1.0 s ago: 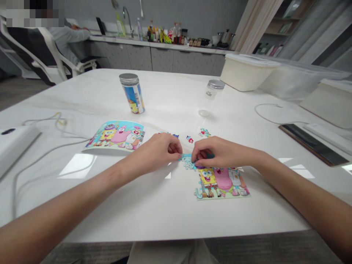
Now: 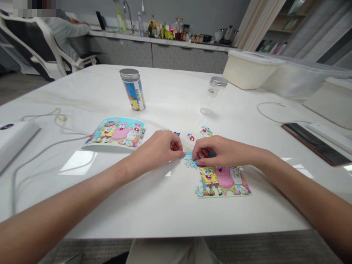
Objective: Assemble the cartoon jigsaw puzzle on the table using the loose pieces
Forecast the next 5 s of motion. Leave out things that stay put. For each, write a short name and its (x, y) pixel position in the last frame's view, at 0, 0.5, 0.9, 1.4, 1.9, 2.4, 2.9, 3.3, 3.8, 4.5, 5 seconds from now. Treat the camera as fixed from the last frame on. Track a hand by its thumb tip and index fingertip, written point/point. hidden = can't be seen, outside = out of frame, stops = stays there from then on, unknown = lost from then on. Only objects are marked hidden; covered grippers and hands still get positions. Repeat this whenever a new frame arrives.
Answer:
turquoise patterned puzzle piece: hidden hidden hidden hidden hidden (204, 127) (204, 127) (204, 127) (205, 128) (197, 145) (194, 151)
left hand: (183, 153)/(180, 156) (183, 153)/(179, 155) (182, 157)/(179, 156) (182, 155)/(180, 155) (169, 140)/(170, 138) (160, 139)/(159, 144) (163, 138)/(161, 143) (163, 138)/(161, 144) (162, 138)/(161, 143) (163, 136)/(162, 140) (183, 156)/(181, 164)
right hand: (198, 164)/(195, 162) (197, 145)/(201, 145) (198, 145)/(201, 148) (204, 131)/(204, 133) (208, 132)/(206, 130) (217, 127)/(215, 129) (210, 134)/(211, 132) (204, 129)/(205, 128) (207, 133)/(204, 127) (197, 148)/(196, 145) (196, 155)/(193, 151)

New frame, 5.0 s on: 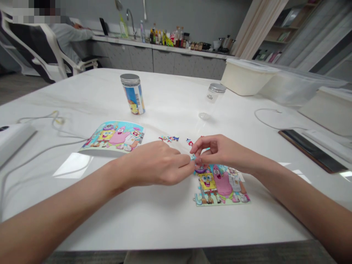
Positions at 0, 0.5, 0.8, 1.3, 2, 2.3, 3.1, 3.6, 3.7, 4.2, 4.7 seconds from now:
turquoise patterned puzzle piece: (193, 157) (193, 171) (193, 179) (196, 169) (194, 177) (193, 180) (192, 175) (191, 175) (190, 178) stops
left hand: (182, 162)/(179, 170) (182, 180)/(172, 192) (183, 181)/(172, 192) (188, 177)/(182, 184) (187, 187)/(183, 192) (185, 188)/(181, 196) (180, 178)/(178, 188) (183, 181)/(180, 185) (182, 180)/(180, 183) (181, 181)/(171, 184) (178, 182)/(172, 185)
right hand: (195, 161)/(192, 157) (198, 160)/(194, 163) (197, 165)/(193, 169) (198, 175)/(193, 169) (194, 169)/(188, 163) (195, 168)/(194, 171) stops

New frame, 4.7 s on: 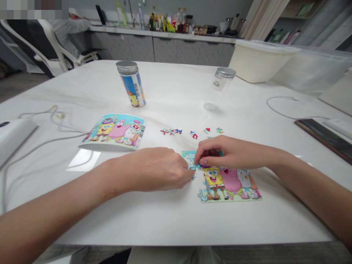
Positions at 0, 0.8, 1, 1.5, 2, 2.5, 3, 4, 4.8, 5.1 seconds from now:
left hand: (182, 177)/(175, 180) (178, 177)/(174, 185) (176, 177)/(168, 182) (171, 175)/(165, 182) (171, 172)/(167, 182) (188, 175)/(184, 175) (186, 175)/(186, 180) (186, 178)/(187, 179) (186, 176)/(188, 178) (188, 179)/(186, 174)

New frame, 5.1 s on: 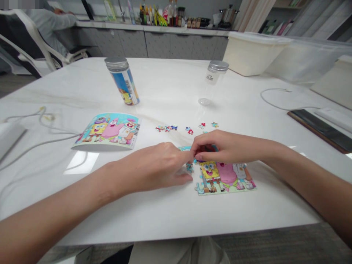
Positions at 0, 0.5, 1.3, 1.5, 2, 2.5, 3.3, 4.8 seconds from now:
turquoise patterned puzzle piece: (189, 167) (186, 165) (180, 161) (181, 162) (181, 163) (180, 164) (179, 166) (187, 173)
left hand: (184, 174)/(182, 169) (175, 161)/(167, 167) (172, 159)/(170, 163) (174, 163)/(168, 166) (173, 166)/(170, 167) (174, 175)/(166, 179) (168, 166)/(167, 169) (181, 178)/(173, 181)

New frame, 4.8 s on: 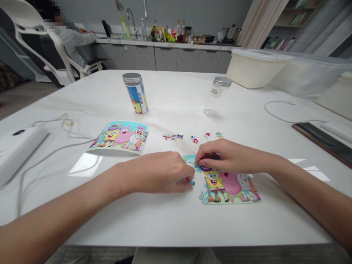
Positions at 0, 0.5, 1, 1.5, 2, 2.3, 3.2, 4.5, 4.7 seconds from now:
turquoise patterned puzzle piece: (193, 181) (197, 178) (195, 178) (194, 176) (194, 182) (195, 185) (192, 180) (200, 180) (202, 180)
left hand: (186, 186)/(178, 188) (187, 181)/(183, 187) (185, 178)/(180, 185) (185, 179)/(181, 184) (187, 186)/(184, 185) (185, 189)/(182, 188) (182, 183)/(187, 180) (192, 185)/(194, 179) (195, 184)/(197, 178)

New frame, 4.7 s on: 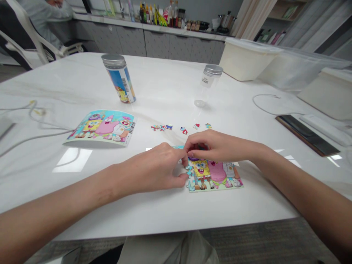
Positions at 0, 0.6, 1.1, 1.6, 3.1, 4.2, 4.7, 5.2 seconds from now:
left hand: (183, 174)/(185, 168) (183, 179)/(186, 174) (180, 181)/(172, 189) (179, 183)/(172, 188) (181, 188)/(171, 194) (182, 189)/(171, 195) (179, 177)/(175, 182) (176, 177)/(174, 181)
right hand: (191, 156)/(187, 160) (190, 156)/(187, 160) (190, 156)/(186, 159) (190, 157)/(186, 159) (198, 177)/(193, 183) (203, 175)/(201, 187) (196, 154)/(217, 162) (195, 153)/(215, 159)

